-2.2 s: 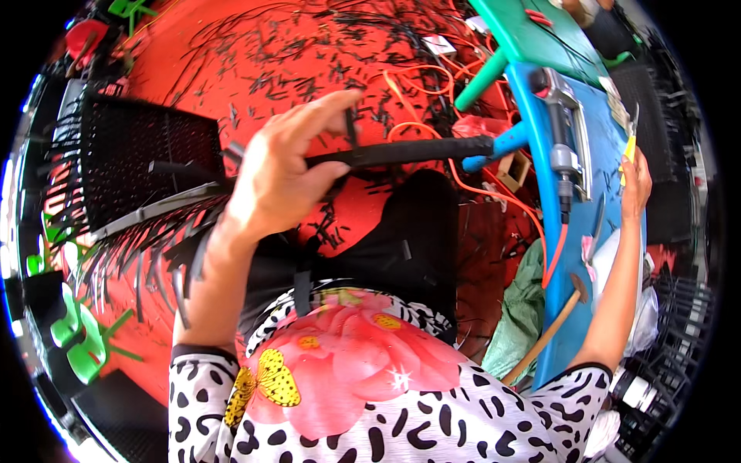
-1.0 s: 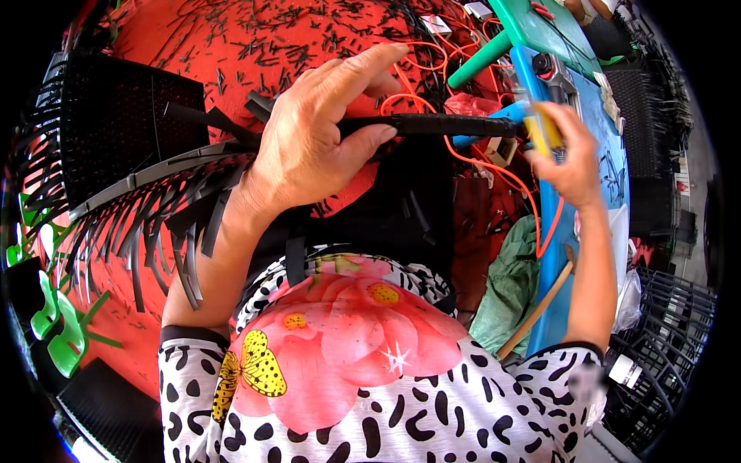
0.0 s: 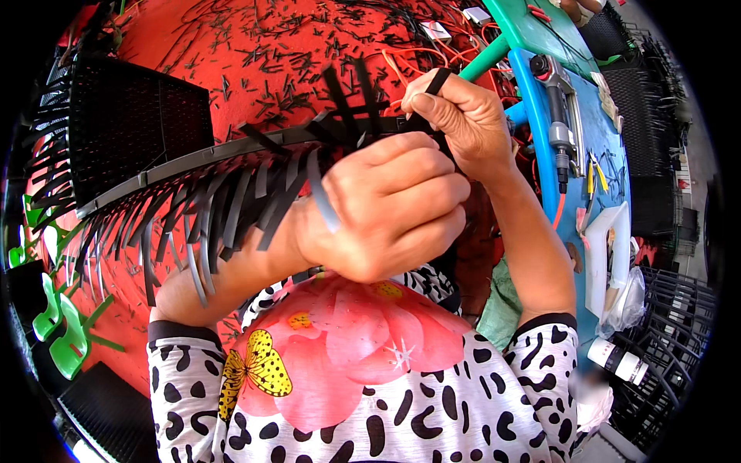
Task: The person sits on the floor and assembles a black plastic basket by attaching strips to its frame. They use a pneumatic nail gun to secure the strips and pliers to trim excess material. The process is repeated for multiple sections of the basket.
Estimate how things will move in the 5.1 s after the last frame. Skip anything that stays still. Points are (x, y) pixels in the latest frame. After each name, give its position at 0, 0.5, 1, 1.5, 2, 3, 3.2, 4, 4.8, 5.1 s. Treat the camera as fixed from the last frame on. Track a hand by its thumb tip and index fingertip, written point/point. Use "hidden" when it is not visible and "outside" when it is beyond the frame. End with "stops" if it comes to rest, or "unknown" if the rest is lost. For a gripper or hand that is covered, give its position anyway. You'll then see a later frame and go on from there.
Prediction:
black woven plastic basket frame: (220, 153) (209, 155) (212, 159) (230, 151) (236, 134) (228, 133) (228, 138) (228, 147) stops
left hand: (424, 208)/(442, 198) (384, 134)/(384, 120) (392, 140)/(389, 121) (385, 137)/(392, 114) (378, 120)/(396, 94) (382, 115)/(398, 88) (381, 121)/(401, 96) (378, 127)/(405, 103) (378, 132)/(387, 108) (383, 132)/(379, 106)
right hand: (408, 98)/(410, 106) (438, 110)/(421, 128) (458, 121)/(454, 163) (379, 42)/(411, 55) (388, 72)/(378, 68) (397, 73)/(384, 74) (391, 88)/(379, 84) (423, 106)/(417, 85) (412, 118)/(425, 119) (400, 86)/(407, 84)

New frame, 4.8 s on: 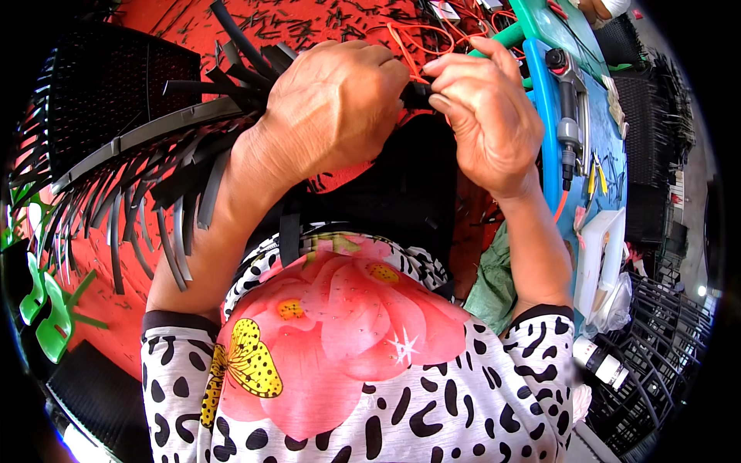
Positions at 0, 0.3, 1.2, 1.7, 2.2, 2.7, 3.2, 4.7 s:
black woven plastic basket frame: (203, 113) (203, 109) (217, 106) (258, 46) (239, 77) (233, 84) (222, 93) (208, 89)
gray pneumatic nail gun: (568, 106) (568, 106) (568, 106) (568, 100) (568, 96) (617, 118) (578, 143) (597, 136)
left hand: (386, 103)/(399, 76) (391, 102)/(390, 73) (380, 107)/(400, 78) (412, 48)/(422, 27) (422, 70)/(432, 48) (423, 66)/(430, 47) (416, 66)/(427, 51) (377, 98)/(410, 69)
right hand: (429, 90)/(446, 93) (418, 54)/(425, 53) (458, 119)/(479, 89) (533, 58)/(554, 48) (545, 101)/(564, 109) (599, 151)/(594, 142) (551, 238)/(549, 218) (577, 142)/(581, 135)

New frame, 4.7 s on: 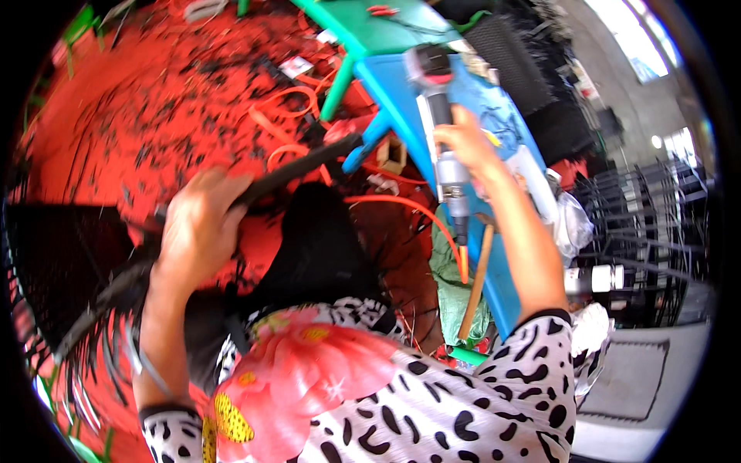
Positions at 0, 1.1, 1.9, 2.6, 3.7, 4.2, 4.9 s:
black woven plastic basket frame: (127, 260) (135, 197) (108, 247) (116, 259) (105, 262) (104, 270) (115, 273)
yellow-handled pliers: (491, 138) (476, 141) (332, 154) (299, 161) (465, 165) stops
gray pneumatic nail gun: (440, 116) (421, 89) stops
left hand: (235, 212)/(245, 178) (194, 191)/(200, 162) (216, 186)/(213, 117) (229, 201)/(236, 131) (171, 152)/(178, 107) (243, 189)/(235, 181) (250, 203)/(238, 191)
right hand: (429, 131)/(432, 122) (467, 150)/(485, 140) (348, 182)/(343, 127) (321, 173)/(305, 137) (223, 202)/(217, 180) (243, 168)/(256, 178) (245, 201)/(282, 225)

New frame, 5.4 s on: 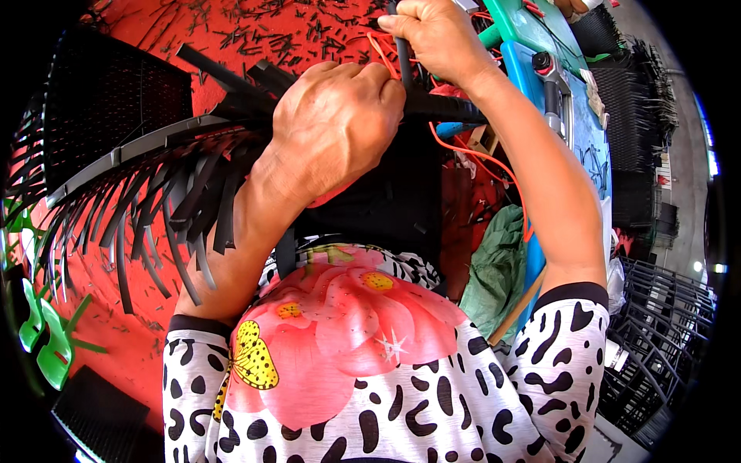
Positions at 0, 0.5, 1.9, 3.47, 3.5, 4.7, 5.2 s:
black woven plastic basket frame: (197, 122) (204, 115) (196, 122) (197, 130) (198, 130) (276, 56) (219, 102)
gray pneumatic nail gun: (553, 95) (553, 95) (553, 95) (553, 95) (553, 95) (550, 105) (588, 110)
left hand: (386, 113)/(393, 88) (376, 110)/(396, 79) (370, 110)/(405, 85) (375, 120)/(389, 93) (374, 121)/(390, 92) (402, 77)/(414, 55) (402, 88)/(431, 39)
right hand: (381, 21)/(410, 34) (382, 50)/(384, 60) (411, 94)/(383, 92) (392, 80)/(396, 81) (390, 82)/(395, 84) (529, 92)/(550, 106) (572, 111)/(576, 118)

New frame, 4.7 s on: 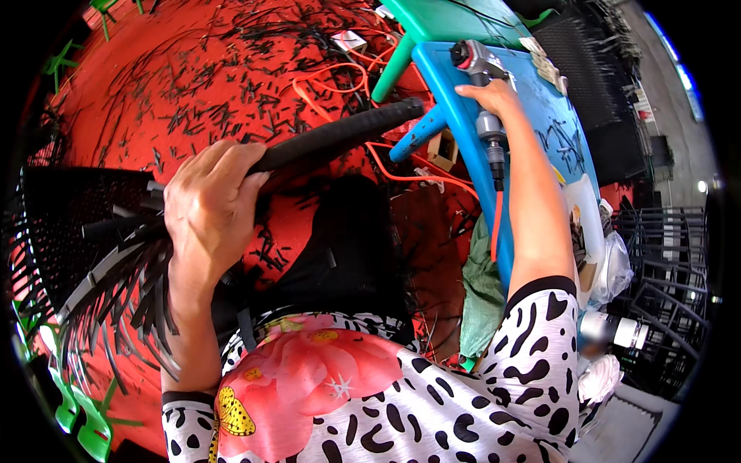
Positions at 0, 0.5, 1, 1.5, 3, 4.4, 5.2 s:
black woven plastic basket frame: (139, 226) (133, 255) (127, 267) (127, 270) (135, 233) (127, 266) (124, 276)
yellow-handled pliers: (557, 175) (557, 175) (557, 175) (557, 175) (557, 175) (314, 177) (551, 154)
gray pneumatic nail gun: (489, 95) (518, 93) (391, 273) (359, 280) (411, 164) stops
left hand: (258, 176)/(257, 150) (266, 183)/(261, 127) (268, 185)/(265, 109) (269, 186)/(265, 112) (237, 175)/(238, 134) (249, 198)/(260, 144) (244, 201)/(215, 116)
right hand: (459, 90)/(491, 96) (501, 101)/(511, 107) (430, 354)/(416, 294) (408, 351)/(407, 323) (496, 111)/(517, 96) (395, 184)/(356, 121) (545, 152)/(564, 153)

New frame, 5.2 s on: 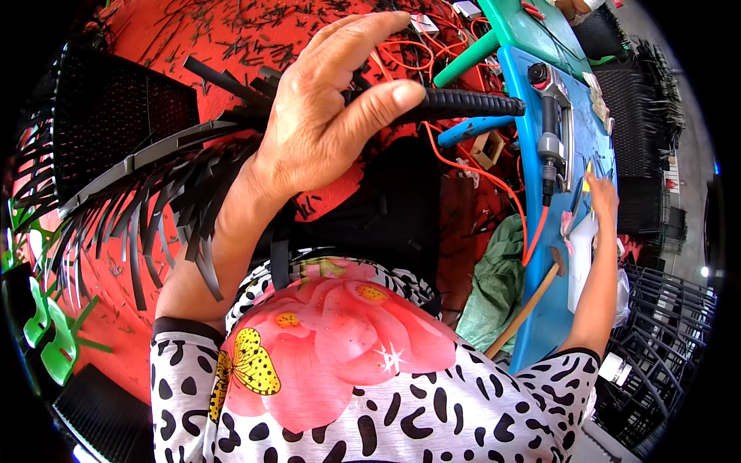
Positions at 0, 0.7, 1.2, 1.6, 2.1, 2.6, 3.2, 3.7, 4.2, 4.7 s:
black woven plastic basket frame: (203, 131) (168, 151) (163, 160) (160, 163) (179, 167) (204, 141) (205, 143) (203, 139) (198, 147) (191, 158)
yellow-handled pliers: (588, 177) (574, 198) stops
left hand: (407, 92)/(398, 16) (387, 62)/(385, 19) (376, 106)/(390, 93) (386, 111)/(382, 98) (381, 130)/(380, 108) (378, 118)/(396, 90) (370, 118)/(393, 93) (366, 118)/(394, 94) (367, 122)/(386, 93) (377, 126)/(373, 102)
right hand: (583, 174)/(598, 181) (396, 113)/(411, 103) (452, 72)/(429, 94) (462, 86)/(453, 131) (377, 19)/(404, 46) (358, 63)/(373, 64) (397, 67)/(384, 63) (397, 94)/(380, 95) (386, 129)/(391, 115) (405, 95)/(402, 88)

